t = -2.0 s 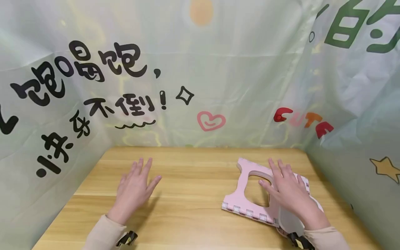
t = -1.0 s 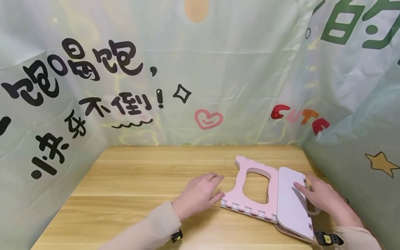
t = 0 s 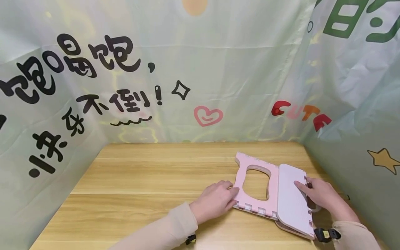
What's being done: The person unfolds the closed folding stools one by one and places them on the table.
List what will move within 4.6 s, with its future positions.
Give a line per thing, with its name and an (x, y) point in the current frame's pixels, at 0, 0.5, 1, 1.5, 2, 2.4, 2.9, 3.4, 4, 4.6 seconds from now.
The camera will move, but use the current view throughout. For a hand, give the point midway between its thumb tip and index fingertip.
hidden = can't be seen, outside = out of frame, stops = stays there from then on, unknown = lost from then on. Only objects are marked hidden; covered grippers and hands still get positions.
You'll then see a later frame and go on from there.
pink and white folding stool: (274, 194) (267, 193) (250, 189) (236, 187) (224, 186) (223, 185) (222, 184) (223, 179) (224, 176) (224, 172)
left hand: (240, 199) (234, 200) (217, 198) (204, 195) (192, 197) (192, 201) (192, 201) (193, 199) (195, 202) (201, 202)
right hand: (306, 182) (297, 185) (281, 183) (266, 183) (254, 182) (251, 174) (250, 170) (251, 161) (252, 150) (248, 146)

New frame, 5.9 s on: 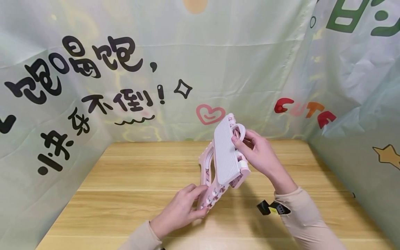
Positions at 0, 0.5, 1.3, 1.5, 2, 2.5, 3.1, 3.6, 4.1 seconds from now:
pink and white folding stool: (223, 162) (220, 161) (216, 162) (214, 162) stops
right hand: (236, 136) (229, 132) (229, 144) (229, 161) (216, 189) (216, 190) (219, 191) (225, 191) (229, 191)

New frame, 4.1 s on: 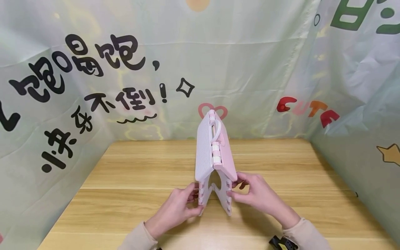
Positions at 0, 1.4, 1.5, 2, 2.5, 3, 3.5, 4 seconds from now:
left hand: (206, 199) (200, 198) (198, 196) (188, 151) (207, 144) (207, 144) (210, 145) (209, 147)
right hand: (231, 190) (236, 186) (238, 183) (246, 146) (226, 142) (224, 143) (226, 144) (227, 145)

